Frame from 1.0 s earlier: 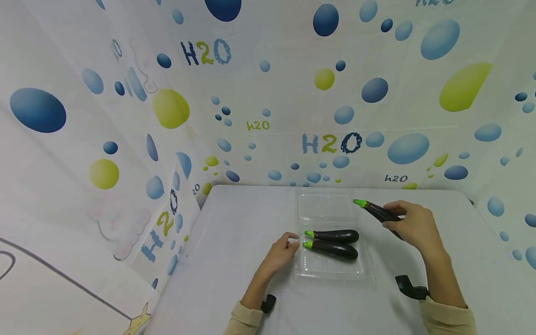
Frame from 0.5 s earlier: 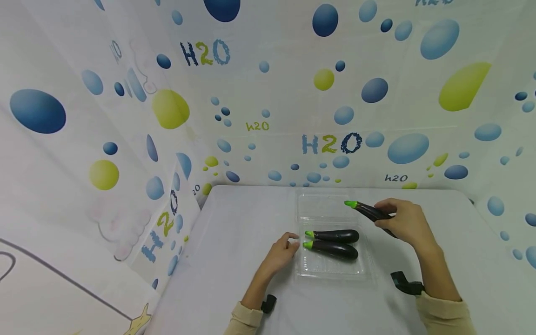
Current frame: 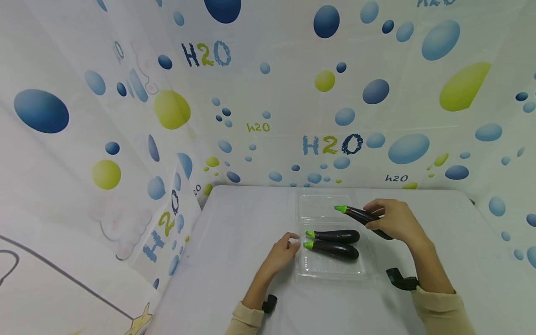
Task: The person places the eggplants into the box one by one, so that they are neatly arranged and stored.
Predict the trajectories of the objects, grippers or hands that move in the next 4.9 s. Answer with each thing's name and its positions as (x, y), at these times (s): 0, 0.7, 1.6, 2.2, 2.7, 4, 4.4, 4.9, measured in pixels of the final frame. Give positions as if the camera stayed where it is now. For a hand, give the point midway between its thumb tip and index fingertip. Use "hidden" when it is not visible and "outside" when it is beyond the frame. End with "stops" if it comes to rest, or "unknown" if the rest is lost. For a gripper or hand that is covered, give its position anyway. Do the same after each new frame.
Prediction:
dark purple eggplant with green stem: (366, 219) (353, 225) (340, 235) (335, 241) (333, 245) (335, 259) (335, 261) (333, 263)
right hand: (358, 218) (345, 225) (330, 234) (326, 240) (325, 243) (326, 257) stops

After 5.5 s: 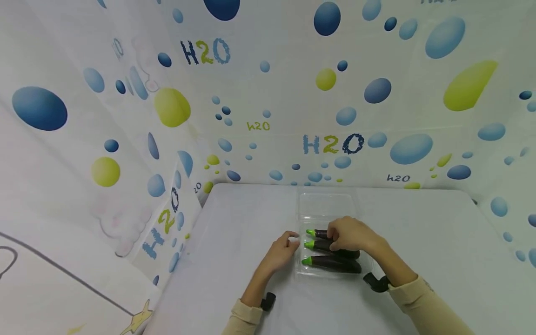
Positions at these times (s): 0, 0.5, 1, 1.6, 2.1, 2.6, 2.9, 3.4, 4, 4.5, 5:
clear plastic clamshell box: (330, 235) (330, 235) (330, 235) (331, 235) (329, 238) (330, 233) (330, 235) (332, 243) (329, 257) stops
left hand: (292, 238) (288, 232) (288, 222) (290, 217) (289, 219) (290, 220) (290, 220) (291, 221) (288, 225) stops
right hand: (324, 244) (342, 216) (355, 206) (352, 219) (353, 224) (354, 226) (355, 228) (357, 228) (361, 236) (358, 231) (357, 231)

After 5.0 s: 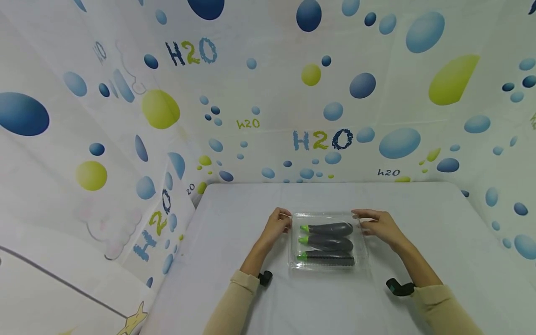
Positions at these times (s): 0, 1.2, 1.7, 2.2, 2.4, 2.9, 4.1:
left hand: (284, 217) (280, 235) (282, 253) (284, 262) stops
right hand: (350, 217) (359, 243) (360, 251) (362, 263) (360, 266) stops

